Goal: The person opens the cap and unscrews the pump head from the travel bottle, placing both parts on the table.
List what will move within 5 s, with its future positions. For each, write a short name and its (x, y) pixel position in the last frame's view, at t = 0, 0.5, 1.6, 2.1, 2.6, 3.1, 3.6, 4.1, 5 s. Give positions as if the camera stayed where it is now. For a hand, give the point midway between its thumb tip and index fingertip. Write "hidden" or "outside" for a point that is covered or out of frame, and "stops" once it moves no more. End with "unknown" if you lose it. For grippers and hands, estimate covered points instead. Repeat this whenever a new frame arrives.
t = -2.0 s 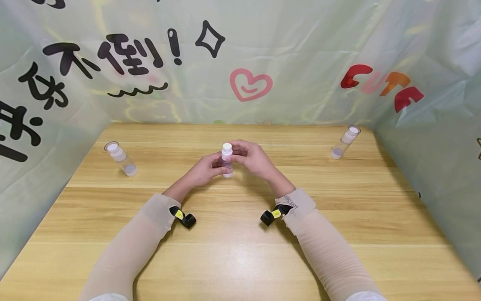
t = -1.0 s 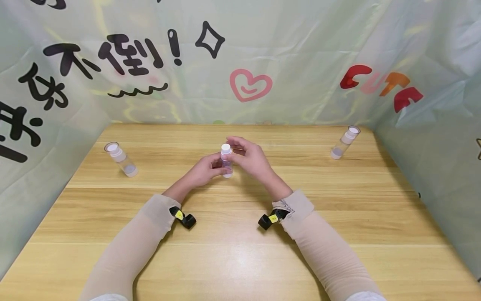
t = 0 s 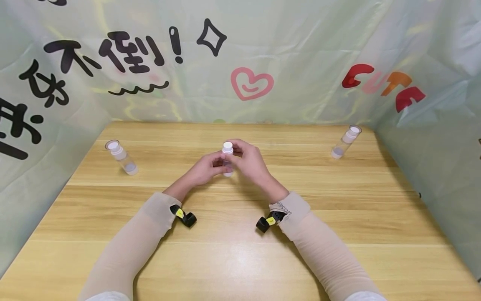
white pump head: (228, 149) (233, 142) (240, 138) (249, 139) (261, 142) (271, 149) (277, 156) (280, 161) (281, 169)
right hand: (227, 150) (232, 143) (239, 138) (249, 138) (260, 139) (272, 146) (279, 153) (283, 158) (283, 167)

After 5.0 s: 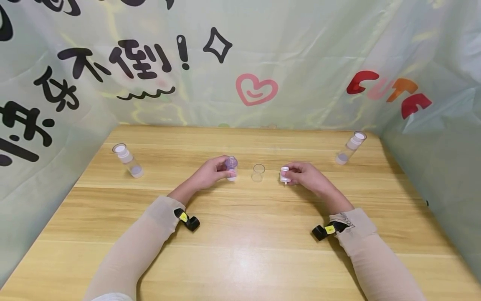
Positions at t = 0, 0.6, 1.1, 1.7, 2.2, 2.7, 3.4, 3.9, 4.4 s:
left hand: (240, 170) (240, 170) (240, 169) (240, 170) (239, 170) (230, 168) (203, 167) (184, 168) (157, 174)
right hand: (286, 172) (287, 172) (289, 171) (289, 171) (290, 170) (290, 170) (290, 169) (293, 165) (293, 158)

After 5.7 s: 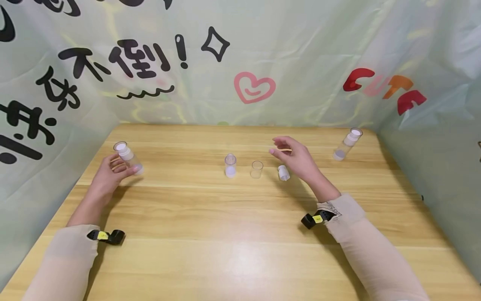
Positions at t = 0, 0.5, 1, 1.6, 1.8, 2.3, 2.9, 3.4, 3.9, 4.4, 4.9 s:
clear travel bottle with white pump: (130, 161) (130, 161) (133, 162) (139, 165) (142, 166) (149, 169) (158, 172) (166, 176) (172, 179) (177, 181) (184, 183)
clear plastic cap: (122, 149) (122, 149) (125, 151) (131, 154) (134, 155) (142, 158) (152, 161) (160, 165) (166, 168) (173, 171) (179, 173)
left hand: (130, 159) (139, 161) (142, 164) (149, 167) (152, 168) (160, 172) (170, 175) (177, 179) (181, 183) (187, 188) (191, 190)
right hand: (276, 144) (263, 140) (245, 142) (231, 144) (225, 147) (208, 154) (193, 162) (182, 166) (175, 168) (171, 171) (176, 176)

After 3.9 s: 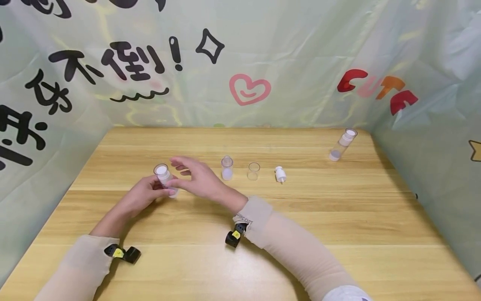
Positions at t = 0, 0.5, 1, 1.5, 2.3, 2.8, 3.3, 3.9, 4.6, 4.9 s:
clear travel bottle with white pump: (168, 182) (174, 185) (180, 186) (186, 186) (199, 187) (207, 188) (215, 190) (222, 191) stops
clear plastic cap: (162, 171) (169, 174) (175, 176) (182, 176) (196, 177) (204, 178) (214, 180) (221, 181) stops
left hand: (177, 187) (183, 191) (188, 194) (195, 194) (209, 193) (218, 195) (225, 198) (233, 196) stops
right hand: (170, 171) (167, 175) (172, 179) (180, 180) (194, 181) (203, 183) (212, 185) (220, 186) stops

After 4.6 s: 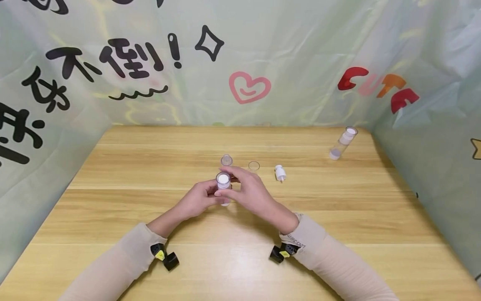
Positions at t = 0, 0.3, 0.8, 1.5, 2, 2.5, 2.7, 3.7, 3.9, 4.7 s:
clear plastic cap: (223, 180) (223, 180) (223, 180) (222, 173) (228, 164) (244, 160) (249, 161) (260, 176) (260, 180) (258, 193)
right hand: (222, 181) (220, 184) (221, 186) (219, 179) (225, 167) (239, 163) (244, 163) (257, 179) (258, 183) (257, 194)

